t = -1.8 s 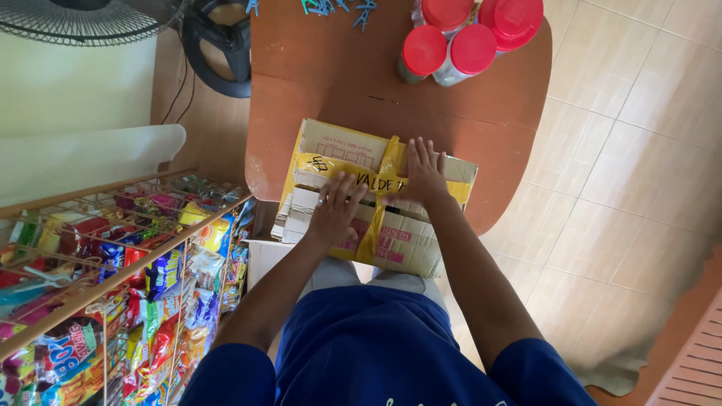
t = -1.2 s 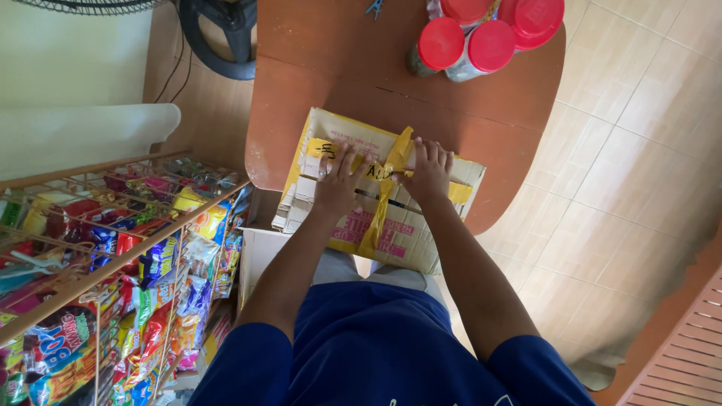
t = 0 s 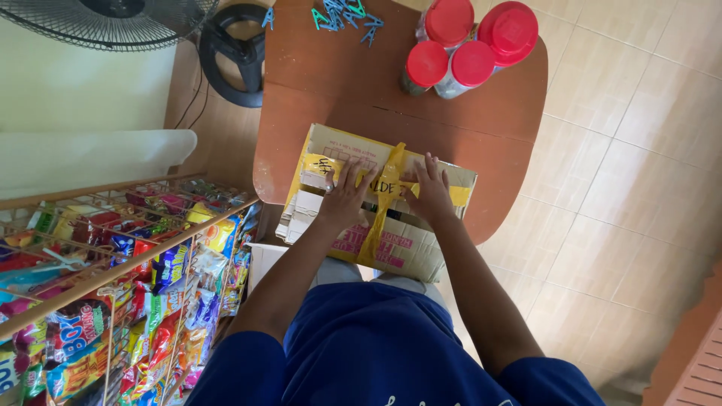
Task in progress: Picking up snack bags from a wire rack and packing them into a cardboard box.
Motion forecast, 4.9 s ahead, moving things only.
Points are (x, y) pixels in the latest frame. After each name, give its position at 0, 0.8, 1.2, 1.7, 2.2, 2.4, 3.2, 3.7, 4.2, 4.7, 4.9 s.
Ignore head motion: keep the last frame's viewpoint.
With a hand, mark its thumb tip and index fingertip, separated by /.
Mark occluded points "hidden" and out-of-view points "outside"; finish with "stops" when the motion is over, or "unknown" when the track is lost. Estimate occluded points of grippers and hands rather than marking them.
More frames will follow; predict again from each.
long open cardboard box: (264, 267) (264, 267) (264, 267) (264, 267) (264, 267) (264, 267) (264, 267) (264, 267) (232, 392) outside outside
left hand: (366, 225)/(373, 169) (381, 218)/(383, 208) (373, 235)/(369, 242) (318, 297)/(318, 304) (289, 379)/(280, 373) outside outside outside (300, 390)/(299, 386) outside outside
right hand: (405, 192)/(417, 159) (413, 222)/(423, 192) (405, 240)/(401, 230) (351, 271)/(365, 268) (313, 369)/(318, 362) (301, 385)/(305, 377) (294, 357)/(300, 351) (294, 320)/(294, 314) (275, 313)/(275, 308) (255, 403)/(251, 399) outside

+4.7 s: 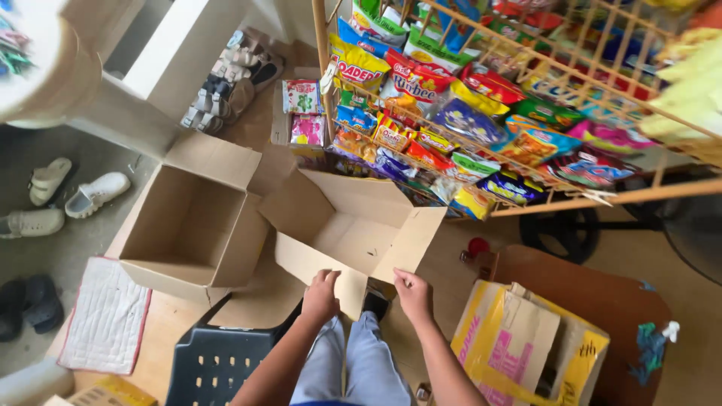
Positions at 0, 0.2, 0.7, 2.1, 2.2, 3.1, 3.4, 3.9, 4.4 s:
long open cardboard box: (352, 237) (378, 251) (396, 295) outside outside outside outside outside outside
left hand: (335, 300)/(339, 272) (344, 312)/(351, 272) (385, 382)/(385, 350) outside outside (577, 298)/(595, 291) (604, 303)/(616, 294) stops
right hand: (397, 276)/(395, 269) (396, 281)/(393, 271) (439, 354)/(434, 338) outside outside outside outside outside outside

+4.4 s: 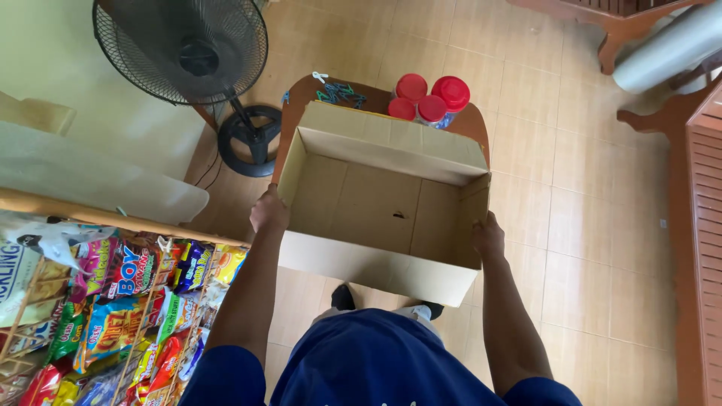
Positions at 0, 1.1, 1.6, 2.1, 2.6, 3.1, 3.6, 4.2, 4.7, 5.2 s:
pale green Oishi Cracklings bag: (23, 265) (23, 265) (23, 265) (23, 265) (23, 265) outside outside (101, 321) (274, 268) (354, 255)
left hand: (284, 201)/(275, 190) (288, 193)/(269, 180) (289, 265)/(285, 263) outside/(222, 399) outside outside outside outside (208, 289)/(236, 276) (321, 255)/(341, 247)
right hand: (476, 221)/(481, 214) (471, 228)/(498, 223) (334, 259)/(329, 253) (283, 303)/(290, 313) (170, 400)/(127, 361) outside outside (26, 375)/(27, 340) (271, 273)/(259, 266) (364, 241)/(351, 243)

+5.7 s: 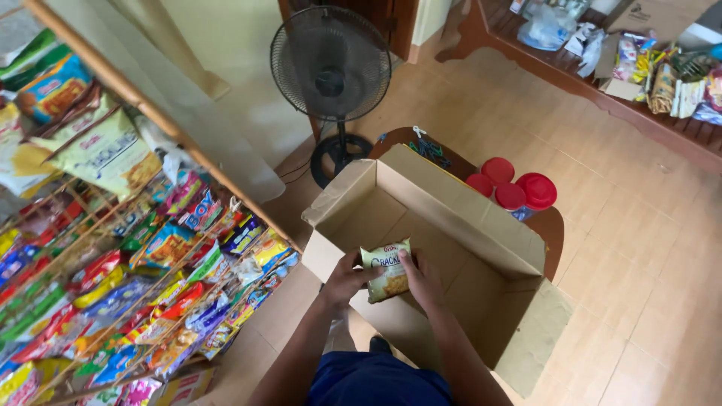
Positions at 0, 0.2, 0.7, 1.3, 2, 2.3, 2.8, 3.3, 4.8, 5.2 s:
pale green Oishi Cracklings bag: (387, 272) (379, 240) (384, 216) (387, 197) (386, 190) (389, 194) (386, 183) (380, 184) (373, 183) (373, 183)
left hand: (380, 270)/(376, 259) (377, 252)/(368, 243) (373, 223)/(370, 208) (377, 228)/(370, 211) (382, 217)/(375, 195) (376, 220)/(375, 199) (374, 204)/(375, 180) (377, 202)/(380, 175) (395, 217)/(397, 213) (390, 220)/(392, 225)
right hand: (403, 252)/(403, 257) (396, 241)/(410, 234) (389, 234)/(397, 227) (387, 207)/(396, 205) (390, 201)/(396, 201) (389, 205)/(402, 209) (392, 201)/(396, 203) (394, 200)/(393, 201) (402, 219)/(396, 219) (403, 234)/(396, 231)

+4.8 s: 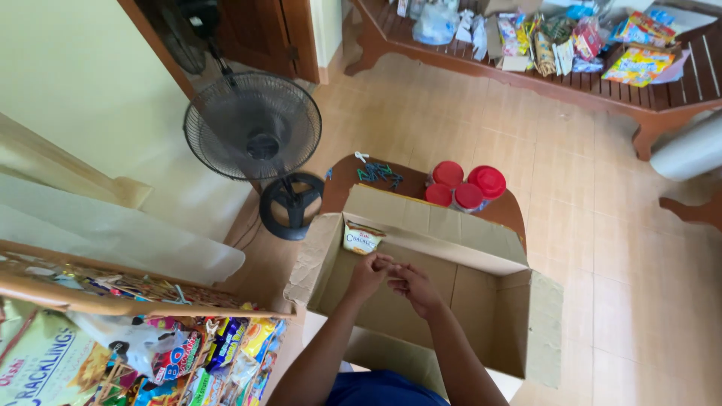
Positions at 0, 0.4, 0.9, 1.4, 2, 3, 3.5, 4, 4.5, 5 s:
yellow Funky snack bag: hidden hidden outside outside outside outside outside outside outside (369, 330)
left hand: (391, 266)/(390, 260) (390, 274)/(392, 277) (351, 315)/(356, 318) outside outside outside outside outside outside (328, 330)/(338, 317)
right hand: (399, 267)/(393, 268) (411, 287)/(402, 286) (388, 300)/(379, 324) (268, 402)/(251, 398) outside outside outside outside outside (396, 357)/(392, 304)

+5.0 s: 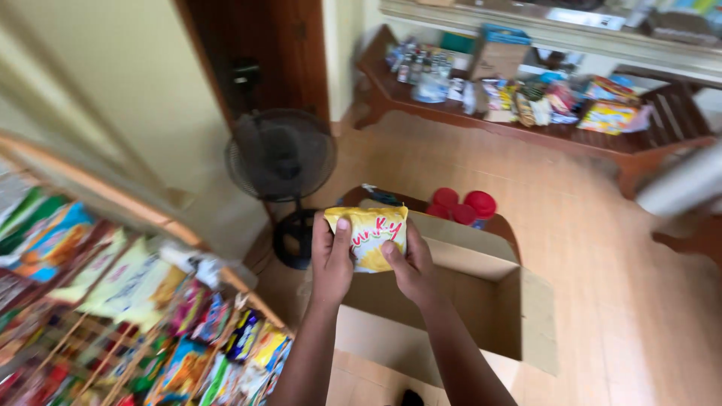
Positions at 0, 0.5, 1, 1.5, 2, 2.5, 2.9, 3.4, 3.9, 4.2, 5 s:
yellow Funky snack bag: (368, 238) (413, 243) (384, 245) (375, 269) (362, 256) (353, 253) (354, 252) (358, 247) (356, 250) stops
left hand: (341, 222)/(347, 219) (394, 218)/(401, 218) (375, 231)/(378, 235) (366, 267)/(359, 263) (358, 279)/(360, 285) (350, 258)/(355, 262) (351, 256)/(358, 260) (346, 252)/(348, 259) (367, 298)/(361, 283) (370, 295)/(370, 292) (364, 290)/(363, 281)
right hand: (385, 244)/(383, 220) (426, 243)/(429, 233) (392, 253)/(396, 247) (379, 274)/(385, 266) (364, 262)/(374, 258) (366, 252)/(374, 247) (368, 249)/(376, 248) (362, 252)/(365, 258) (363, 251)/(362, 263) (363, 252)/(361, 261) (370, 262)/(381, 258)

